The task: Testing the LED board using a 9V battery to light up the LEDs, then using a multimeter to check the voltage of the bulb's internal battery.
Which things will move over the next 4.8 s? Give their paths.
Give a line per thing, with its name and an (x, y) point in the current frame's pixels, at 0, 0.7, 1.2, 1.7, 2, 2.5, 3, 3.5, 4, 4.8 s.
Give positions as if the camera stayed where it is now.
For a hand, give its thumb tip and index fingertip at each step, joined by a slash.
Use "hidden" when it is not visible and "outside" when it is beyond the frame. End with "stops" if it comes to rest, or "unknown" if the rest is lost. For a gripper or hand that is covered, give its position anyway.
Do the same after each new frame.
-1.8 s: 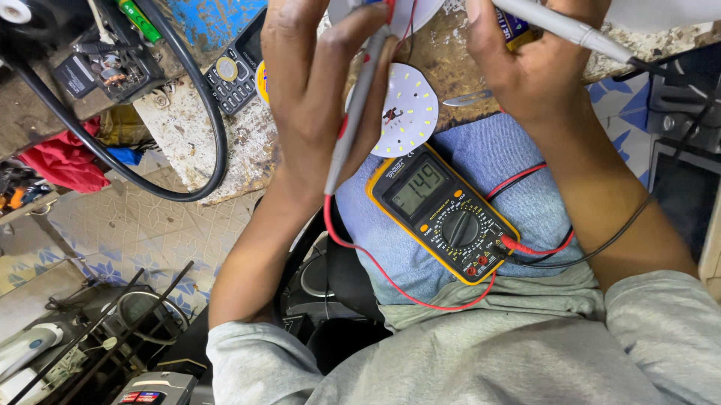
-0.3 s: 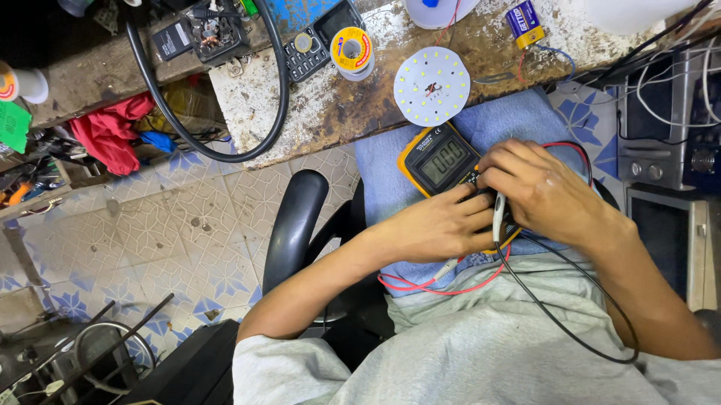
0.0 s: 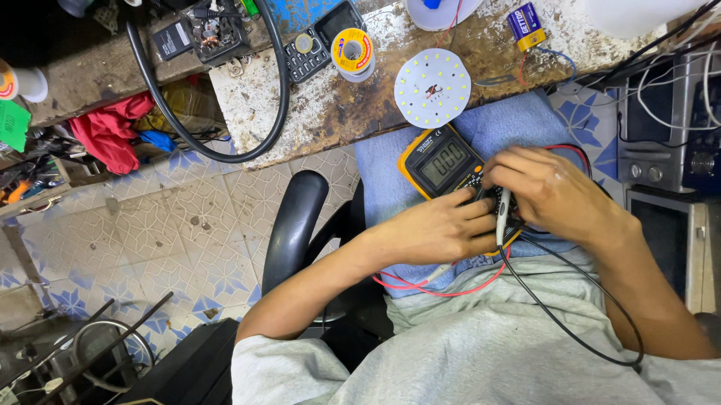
red multimeter probe: (438, 272) (438, 272) (438, 272) (505, 206) (497, 235) (507, 176) (517, 22) outside outside outside
black multimeter probe: (502, 214) (512, 195) (512, 195) (516, 200) (516, 201) (554, 172) (649, 44) (576, 17) outside (542, 5)
yellow and black multimeter: (457, 182) (468, 186) (474, 186) stops
white bulb housing with blue battery: (439, 8) (439, 8) (439, 8) (439, 8) (439, 8) (439, 8) (439, 8) outside stops
left hand: (490, 245)/(494, 242) (489, 221)/(478, 216) (453, 190)/(466, 182) (468, 233)/(476, 230) (485, 247)/(505, 242) (472, 200)/(477, 196) (443, 75)/(440, 61) (468, 16)/(465, 5) stops
right hand: (518, 190)/(494, 192) (485, 62)/(478, 44) (516, 45)/(503, 35) (535, 183)/(508, 171) (521, 182)/(514, 171) (537, 146)/(540, 125) (588, 29)/(552, 23) (529, 5)/outside outside (496, 5)/outside

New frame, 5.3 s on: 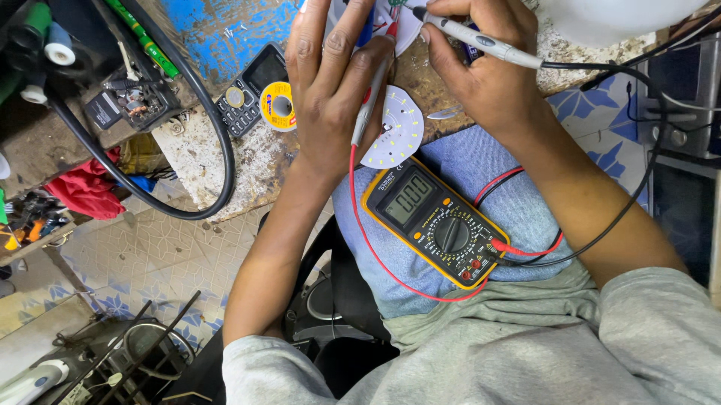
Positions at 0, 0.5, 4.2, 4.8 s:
white bulb housing with blue battery: (377, 15) (378, 16) (385, 33) (383, 33)

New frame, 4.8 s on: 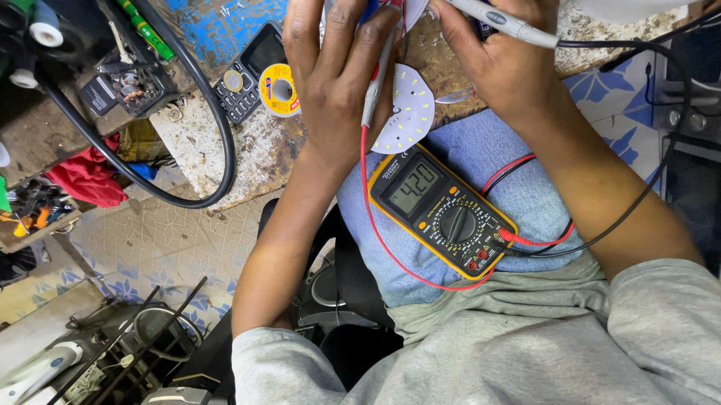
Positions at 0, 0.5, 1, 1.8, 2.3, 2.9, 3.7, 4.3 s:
red multimeter probe: (377, 70) (375, 83) (322, 106) (342, 97) (345, 87) (304, 100) (250, 103) (262, 107)
black multimeter probe: hidden (527, 16) (536, 15) (530, 24) (524, 31) (462, 7) outside outside
white bulb housing with blue battery: (389, 7) outside outside outside outside outside outside (332, 9)
left hand: (396, 45)/(392, 19) (391, 47)/(394, 33) (342, 76)/(333, 63) (363, 64)/(361, 46) (360, 55)/(363, 42) (326, 74)/(326, 57) (282, 78)/(284, 59) (297, 83)/(300, 68)

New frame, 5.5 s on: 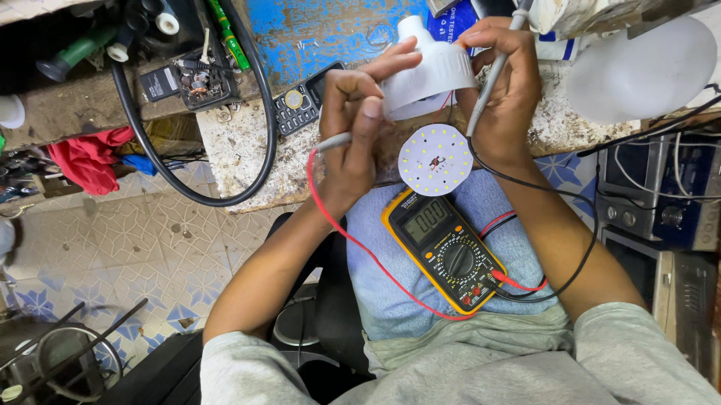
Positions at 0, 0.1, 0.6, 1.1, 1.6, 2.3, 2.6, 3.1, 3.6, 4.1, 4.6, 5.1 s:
red multimeter probe: (340, 139) (328, 144) (375, 149) (383, 140) (374, 121) (370, 114) (372, 114) (369, 115) (370, 112) (370, 113) (367, 111) (382, 117)
black multimeter probe: (495, 70) (496, 71) (484, 85) (476, 86) (466, 86) (475, 85) (475, 83) (477, 81) (478, 80) (476, 79) (471, 89) (532, 123)
white bulb housing with blue battery: (427, 71) (424, 72) (416, 87) (411, 93) (409, 89) (414, 93) (415, 96) (417, 91) (417, 90) (415, 90) (407, 91) (418, 92)
left hand: (373, 109)/(380, 106) (348, 113)/(365, 101) (411, 144)/(383, 66) (386, 151)/(384, 78) (371, 138)/(382, 82) (377, 121)/(384, 79) (382, 120)/(383, 76) (393, 111)/(385, 70) (392, 109)/(385, 70) (390, 109)/(382, 71) (375, 108)/(372, 86) (392, 118)/(382, 102)
right hand: (456, 65)/(474, 50) (455, 68)/(472, 51) (448, 86)/(464, 73) (438, 93)/(455, 62) (432, 101)/(443, 74) (428, 104)/(439, 79) (429, 107)/(439, 81) (432, 101)/(440, 78) (430, 102)/(441, 75) (429, 99)/(440, 74) (420, 101)/(433, 70) (507, 116)/(513, 87)

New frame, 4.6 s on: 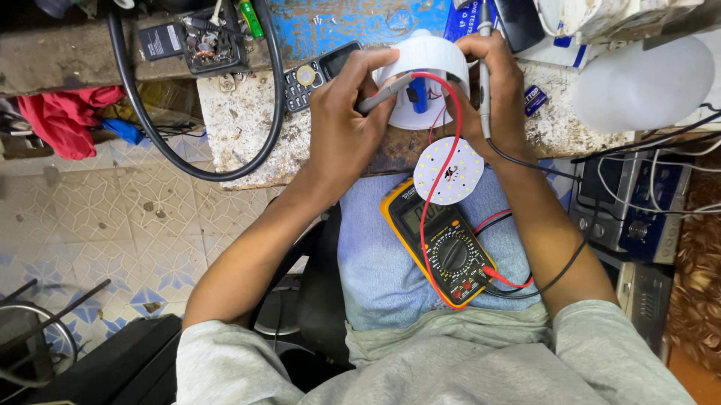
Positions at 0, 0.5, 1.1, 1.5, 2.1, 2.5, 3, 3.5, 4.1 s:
red multimeter probe: (383, 93) (398, 101) (470, 357) (436, 375) (421, 359) (421, 358) (432, 362) (430, 372) (412, 348)
black multimeter probe: (484, 83) (542, 122) (463, 242) (378, 284) stops
yellow and black multimeter: (439, 243) (439, 243) (439, 243) (439, 243) (439, 243) (439, 243) (432, 237) (407, 229) (420, 247)
white bulb housing with blue battery: (421, 79) (434, 80) (459, 62) stops
left hand: (396, 89)/(397, 65) (414, 100)/(406, 82) (479, 365)/(496, 344) outside/(476, 376) (462, 376)/(463, 351) (472, 369)/(466, 352) (478, 379)/(466, 355) (471, 395)/(464, 374) (363, 253)/(376, 228)
right hand: (443, 86)/(456, 57) (529, 109)/(536, 81) (475, 278)/(452, 264) (480, 306)/(455, 279) (549, 255)/(516, 223) (484, 400)/(470, 353) (473, 318)/(484, 293) (420, 302)/(428, 245) (429, 317)/(432, 271)

